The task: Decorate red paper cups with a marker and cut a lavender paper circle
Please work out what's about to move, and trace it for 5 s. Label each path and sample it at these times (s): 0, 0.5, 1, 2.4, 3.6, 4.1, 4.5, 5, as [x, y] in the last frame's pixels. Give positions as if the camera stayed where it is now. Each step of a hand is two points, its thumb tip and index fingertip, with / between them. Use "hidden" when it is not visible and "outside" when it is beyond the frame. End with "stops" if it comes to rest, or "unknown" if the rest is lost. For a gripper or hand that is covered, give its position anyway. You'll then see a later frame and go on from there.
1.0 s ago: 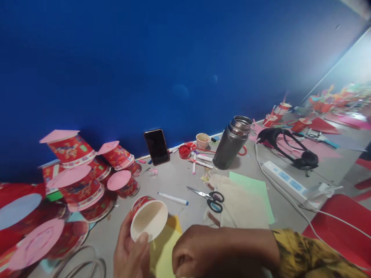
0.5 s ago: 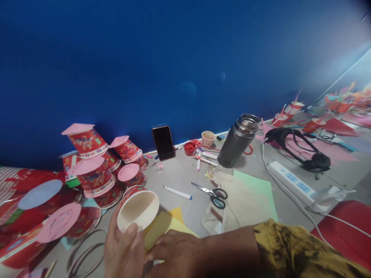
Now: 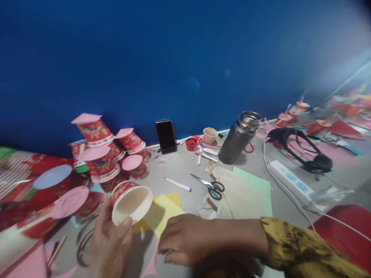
red paper cup with white base: [131, 202] [141, 203] [150, 203] [152, 203] [166, 208] [165, 211] stops
left hand: [131, 210]/[119, 194] [140, 209]/[137, 194] [157, 217]/[131, 198] [158, 215]/[133, 198] [168, 226]/[145, 197] [162, 226]/[151, 198] [161, 231]/[148, 201] [163, 230]/[147, 202]
right hand: [161, 265]/[160, 256] [173, 240]/[172, 245] [179, 219]/[178, 226] [179, 219]/[178, 226] [183, 208]/[188, 215] [181, 210]/[187, 213] stops

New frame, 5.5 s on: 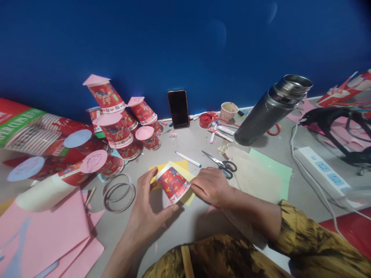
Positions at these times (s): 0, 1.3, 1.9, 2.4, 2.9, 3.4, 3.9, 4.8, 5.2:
red paper cup with white base: [173, 183] [155, 173] [168, 175] [167, 175] [162, 176] [164, 173] [168, 176] stops
left hand: [175, 200]/[157, 170] [160, 184]/[142, 170] [174, 190]/[158, 171] [170, 176]/[160, 165] [143, 178]/[141, 165] [162, 180]/[155, 168] [165, 179]/[159, 167] [176, 186]/[157, 159] [172, 242]/[174, 206]

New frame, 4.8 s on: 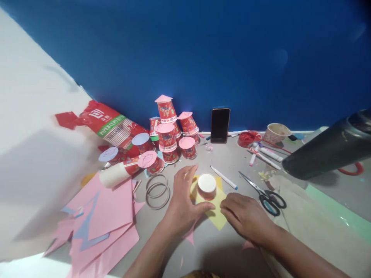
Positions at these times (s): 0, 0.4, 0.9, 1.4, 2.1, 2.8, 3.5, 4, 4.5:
red paper cup with white base: [206, 188] [206, 188] [209, 185] [196, 175] [181, 171] [209, 155] [231, 147] stops
left hand: [211, 200]/[197, 168] [206, 262]/[211, 222] [210, 206]/[216, 189] [198, 184]/[188, 161] [169, 170]/[196, 170] [215, 161]/[200, 142] [232, 199]/[242, 181] [172, 234]/[178, 212] unknown

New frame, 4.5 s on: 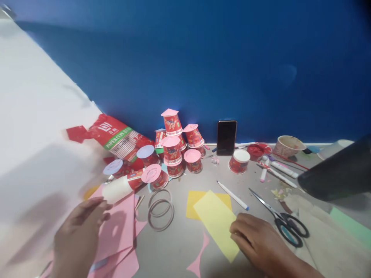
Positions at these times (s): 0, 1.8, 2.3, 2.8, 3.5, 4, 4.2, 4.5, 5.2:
lavender paper sheet: [100, 264] [100, 264] [100, 264] [100, 264] [70, 266] [50, 229] [3, 235] [194, 229] [231, 215]
right hand: [233, 232]/[235, 241] [235, 234]/[238, 243] [234, 232]/[235, 237] [235, 234]/[236, 241] [235, 235]/[237, 244] [235, 236]/[237, 245] [235, 235]/[238, 245] [236, 225]/[236, 230] [238, 225]/[242, 229]

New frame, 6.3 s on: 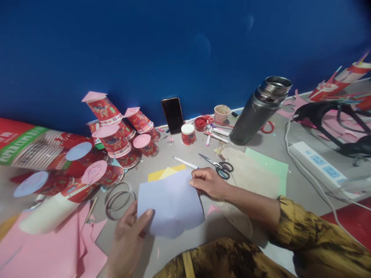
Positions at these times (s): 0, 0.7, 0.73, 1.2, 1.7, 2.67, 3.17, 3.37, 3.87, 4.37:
lavender paper sheet: [170, 203] [178, 202] [178, 202] [178, 205] [176, 208] [160, 194] [163, 205] [164, 208] [169, 208] [169, 207]
left hand: [155, 209]/[148, 204] [169, 205]/[161, 203] [169, 205]/[160, 203] [168, 207]/[160, 201] [166, 207]/[158, 200] [153, 200]/[144, 199] unknown
right hand: [186, 184]/[198, 187] [194, 163]/[196, 170] [195, 161]/[195, 169] [191, 172]/[197, 174] [193, 173]/[194, 167] [193, 193]/[185, 179] [186, 188]/[187, 183] [186, 182]/[189, 181] [189, 177]/[191, 177] [189, 181]/[190, 181]

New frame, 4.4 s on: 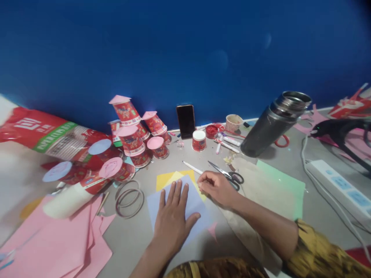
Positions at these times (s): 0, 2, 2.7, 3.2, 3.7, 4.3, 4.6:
thin tape ring: [129, 202] [129, 202] [129, 202] [129, 202] [130, 203] [172, 193] [183, 192]
right hand: [198, 185]/[199, 185] [195, 198]/[194, 198] [197, 197]/[198, 202] [197, 196]/[198, 201] stops

